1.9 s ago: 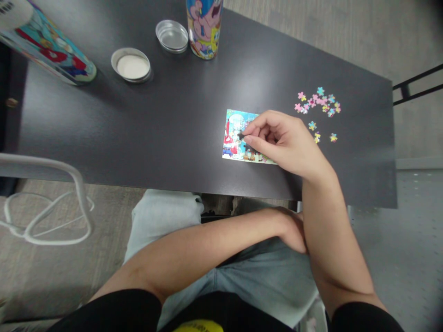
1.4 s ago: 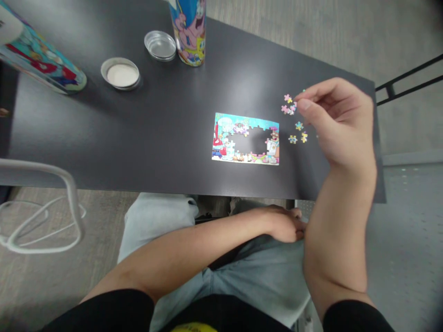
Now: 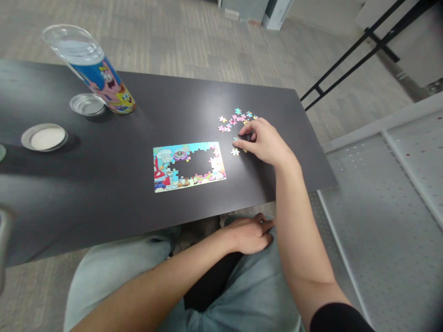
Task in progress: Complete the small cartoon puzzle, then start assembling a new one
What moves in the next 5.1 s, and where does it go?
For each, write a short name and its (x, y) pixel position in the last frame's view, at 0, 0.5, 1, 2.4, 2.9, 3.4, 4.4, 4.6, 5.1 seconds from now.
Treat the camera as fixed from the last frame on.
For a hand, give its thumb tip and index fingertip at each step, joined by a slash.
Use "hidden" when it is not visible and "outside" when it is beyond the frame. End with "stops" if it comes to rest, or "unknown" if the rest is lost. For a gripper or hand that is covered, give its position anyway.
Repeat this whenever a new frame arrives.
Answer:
turquoise and yellow puzzle piece: (236, 140) (234, 140) (178, 156) (172, 166) stops
pale green and yellow puzzle piece: (235, 151) (235, 151) (235, 151) (235, 151) (235, 151) (235, 152) (234, 153) (232, 151) (185, 174)
left hand: (270, 239)/(274, 237) (271, 239)/(274, 234) (275, 245)/(279, 236) (275, 246)/(284, 234) unknown
right hand: (233, 145)/(241, 138) (233, 146)/(240, 138) (182, 160)/(185, 158) (179, 164)/(178, 162) (177, 162)/(179, 161) (194, 134)/(202, 139) (231, 158)/(240, 151) (228, 156)/(239, 150) (187, 171)/(189, 170)

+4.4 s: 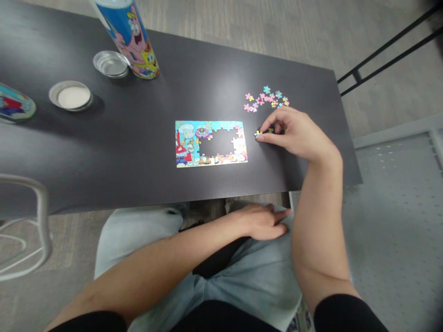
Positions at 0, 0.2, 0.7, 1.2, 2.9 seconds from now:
pale green and yellow puzzle piece: (258, 135) (256, 131) (208, 149) (210, 144) (202, 145)
right hand: (252, 140)/(263, 134) (251, 137)/(263, 132) (209, 147)/(210, 147) (212, 142)/(215, 139) (197, 142)/(200, 141)

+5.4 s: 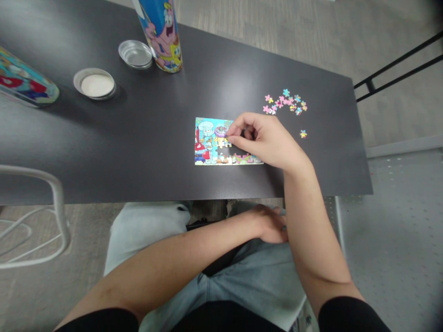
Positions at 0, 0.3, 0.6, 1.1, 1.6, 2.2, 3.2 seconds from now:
right hand: (224, 143)/(229, 141) (227, 141)/(229, 141) (230, 140)/(228, 140) (230, 139)/(230, 142) (229, 137)/(229, 140) (240, 122)/(247, 125) (292, 139)/(301, 132)

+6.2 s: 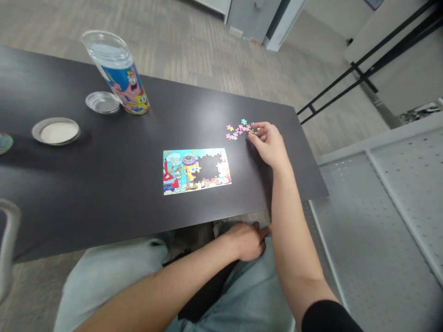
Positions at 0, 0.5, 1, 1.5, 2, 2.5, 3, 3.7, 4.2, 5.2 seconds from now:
yellow and red puzzle piece: hidden (248, 135) (247, 141) (246, 143) (244, 148) (241, 153) (239, 154) (194, 177) stops

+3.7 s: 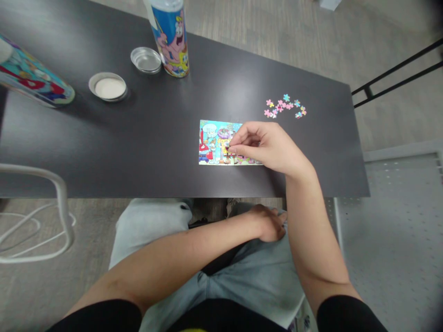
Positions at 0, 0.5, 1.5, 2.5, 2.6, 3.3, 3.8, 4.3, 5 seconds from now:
pink and yellow puzzle piece: (270, 103) (270, 103) (269, 100) hidden hidden (268, 112) (238, 148) (237, 151) (236, 151)
left hand: (287, 230)/(287, 220) (287, 231)/(288, 220) (282, 229)/(277, 220) (281, 228)/(277, 219) (281, 228)/(276, 220) (283, 230)/(277, 222) (286, 234)/(284, 225) (285, 231)/(281, 224) (281, 227)/(277, 221)
right hand: (223, 155)/(233, 150) (226, 153)/(234, 151) (265, 118)/(265, 110) (279, 117)/(280, 113) (270, 117)/(273, 114) (261, 117)/(266, 114) (233, 154)/(238, 146) (234, 155)/(242, 154) (300, 109)/(307, 106)

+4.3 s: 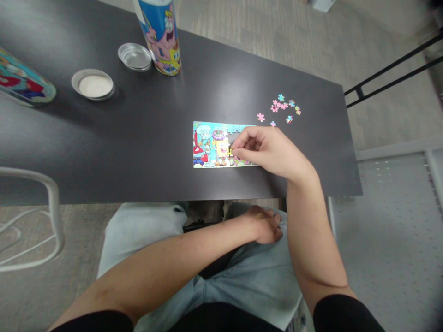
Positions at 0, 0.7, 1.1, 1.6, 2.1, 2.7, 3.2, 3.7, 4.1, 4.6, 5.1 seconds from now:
yellow, pink and blue puzzle piece: (298, 111) (298, 111) (297, 108) (287, 110) (284, 111) (255, 119) (229, 139) (229, 140) stops
right hand: (229, 156)/(236, 155) (294, 110)/(301, 107) (291, 114)/(297, 115) (284, 114)/(290, 113) (280, 116)/(285, 116) (246, 126)/(252, 123) (221, 151)/(231, 145) (222, 146)/(232, 144) (231, 134)/(240, 136) (286, 108)/(291, 106) (265, 114)/(277, 109)

